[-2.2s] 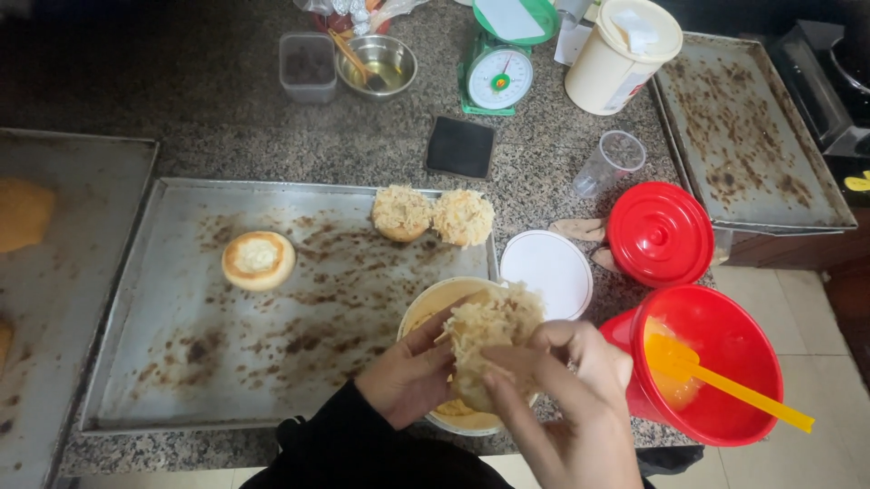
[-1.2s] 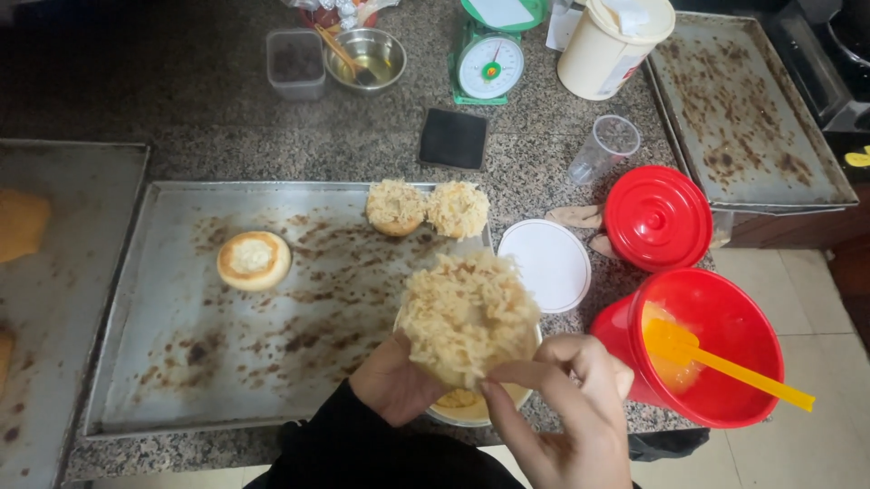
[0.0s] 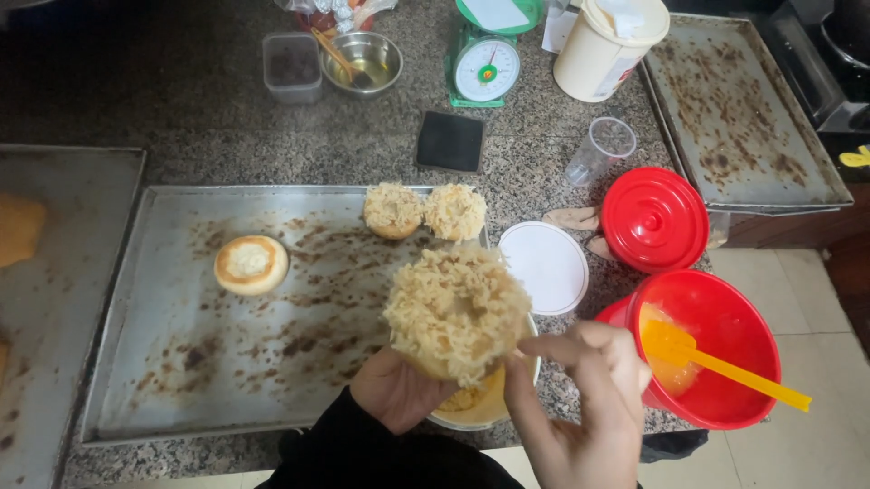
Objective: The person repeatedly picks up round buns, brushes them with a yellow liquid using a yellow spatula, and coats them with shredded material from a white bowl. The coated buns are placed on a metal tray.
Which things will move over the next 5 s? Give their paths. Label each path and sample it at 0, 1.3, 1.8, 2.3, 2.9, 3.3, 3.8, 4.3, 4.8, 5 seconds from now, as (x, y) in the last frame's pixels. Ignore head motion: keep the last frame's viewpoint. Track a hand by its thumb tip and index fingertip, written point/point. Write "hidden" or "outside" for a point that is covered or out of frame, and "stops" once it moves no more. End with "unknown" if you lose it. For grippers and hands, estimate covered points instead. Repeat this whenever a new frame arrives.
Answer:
round bun coated with shreds: (457, 314) (432, 332) (512, 210) (462, 270) (462, 271) (460, 268) (462, 278) (461, 268) stops
white bowl of shredded topping: (469, 361) (469, 361) (466, 348) (391, 353) (392, 341) stops
left hand: (424, 333)/(457, 300) (370, 335)/(396, 293) (404, 358)/(397, 356) (318, 377)/(320, 366) (269, 347)/(275, 345) (262, 297)/(263, 307) (253, 281)/(260, 291) (250, 281)/(262, 286) (251, 277)/(270, 287) (252, 278)/(264, 277)
right hand: (505, 361)/(519, 346) (473, 333)/(448, 305) (529, 216)/(517, 210) (478, 271)/(471, 281) (473, 286)/(469, 294) (467, 276)/(467, 294) (463, 292)/(460, 304) (469, 284)/(469, 295) (484, 316)/(476, 321) (488, 341)/(488, 340)

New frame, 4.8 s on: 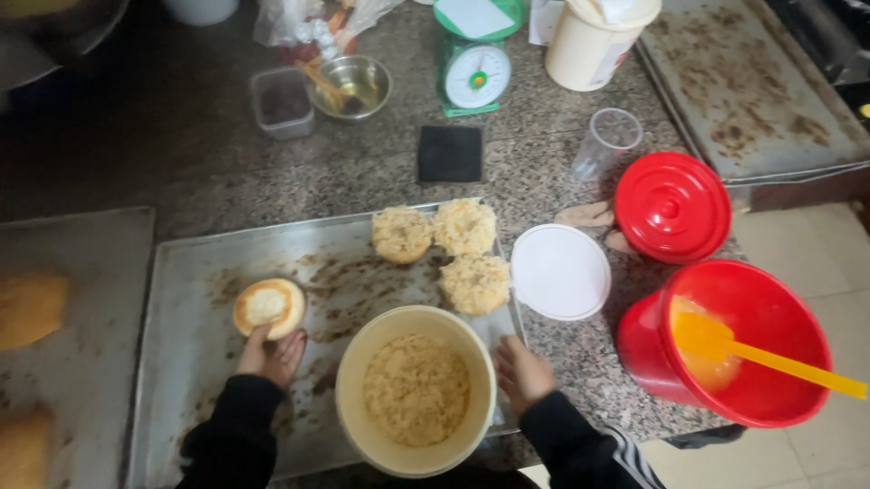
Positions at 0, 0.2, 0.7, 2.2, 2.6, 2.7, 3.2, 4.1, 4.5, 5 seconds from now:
round golden bun with hollow centre: (269, 308) (270, 307) (308, 251) hidden (626, 392) (629, 388) (708, 341) (826, 375) (830, 440) (832, 354)
yellow plastic spatula: (760, 356) (760, 356) (760, 356) (721, 324) (750, 331) (760, 337) outside outside outside outside
left hand: (269, 324)/(288, 329) (269, 327)/(281, 322) (262, 274)/(312, 231) unknown
right hand: (506, 337)/(499, 341) (514, 363)/(514, 361) (632, 380)/(628, 360) (746, 328)/(732, 320) (757, 345)/(756, 328) (776, 352)/(769, 336) outside outside outside outside

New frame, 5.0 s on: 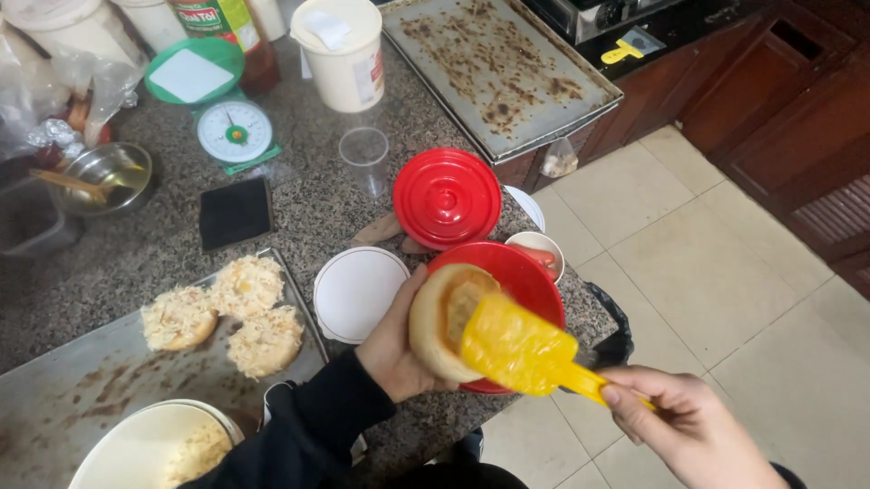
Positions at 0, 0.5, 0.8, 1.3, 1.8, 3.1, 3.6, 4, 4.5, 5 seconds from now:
round golden bun with hollow centre: (458, 322) (466, 366) (462, 343) (430, 288) (432, 324) (400, 300) (422, 326) (449, 352) (449, 349) (438, 343)
yellow plastic spatula: (551, 364) (522, 345) (541, 313) (509, 350) (537, 324) (539, 343) (553, 319) (560, 322) (536, 336) (512, 365)
left hand: (427, 267)/(485, 295) (449, 291)/(506, 314) (440, 283)/(494, 294) (383, 284)/(433, 257) (386, 293)/(441, 282) (333, 302)/(408, 265) (383, 298)/(439, 286) (395, 317)/(474, 334) (411, 344)/(438, 305) (419, 343)/(428, 298)
right hand: (608, 399)/(580, 389) (577, 368)/(551, 356) (586, 343)/(559, 352) (552, 398)/(520, 397) (575, 366)/(570, 404) (576, 382)/(540, 392) (562, 387)/(541, 381) (580, 382)/(553, 364) (577, 392)/(564, 366) (575, 411)/(565, 372)

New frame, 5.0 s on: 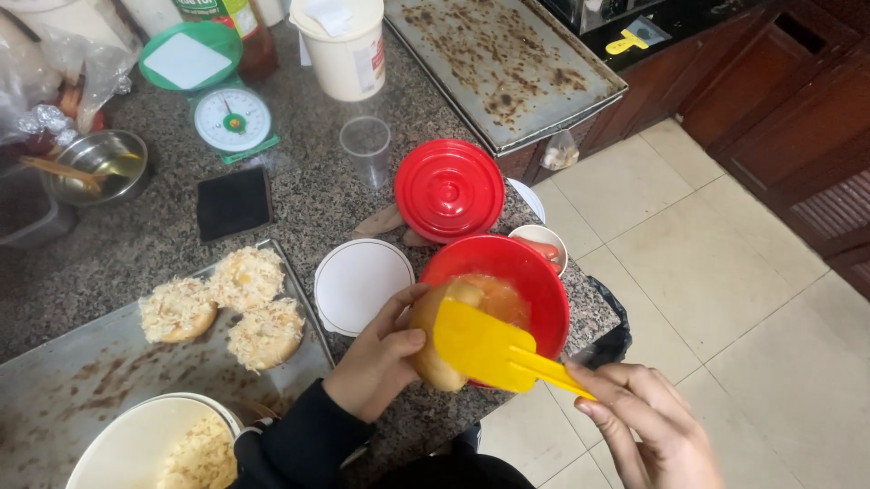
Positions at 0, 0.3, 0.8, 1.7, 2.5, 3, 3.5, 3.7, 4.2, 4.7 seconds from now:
round golden bun with hollow centre: (442, 337) (448, 340) (441, 319) (455, 291) (432, 269) (404, 294) (175, 428) outside (248, 468) (240, 462)
yellow plastic spatula: (518, 360) (528, 349) (526, 331) (535, 325) (516, 330) (554, 296) (489, 336) stops
left hand: (424, 337)/(431, 291) (430, 348)/(450, 290) (396, 326)/(446, 283) (450, 326)/(428, 252) (443, 299)/(429, 291) (367, 309)/(404, 274) (115, 475)/(143, 396) outside/(79, 450) outside/(248, 434) (242, 476)/(244, 428)
right hand: (582, 406)/(572, 367) (591, 396)/(580, 355) (565, 393)/(554, 359) (558, 394)/(557, 362) (540, 397)/(526, 371) (576, 369)/(565, 342) (550, 364)/(546, 332) (521, 368)/(513, 343) (505, 401)/(476, 380) (497, 419)/(478, 397)

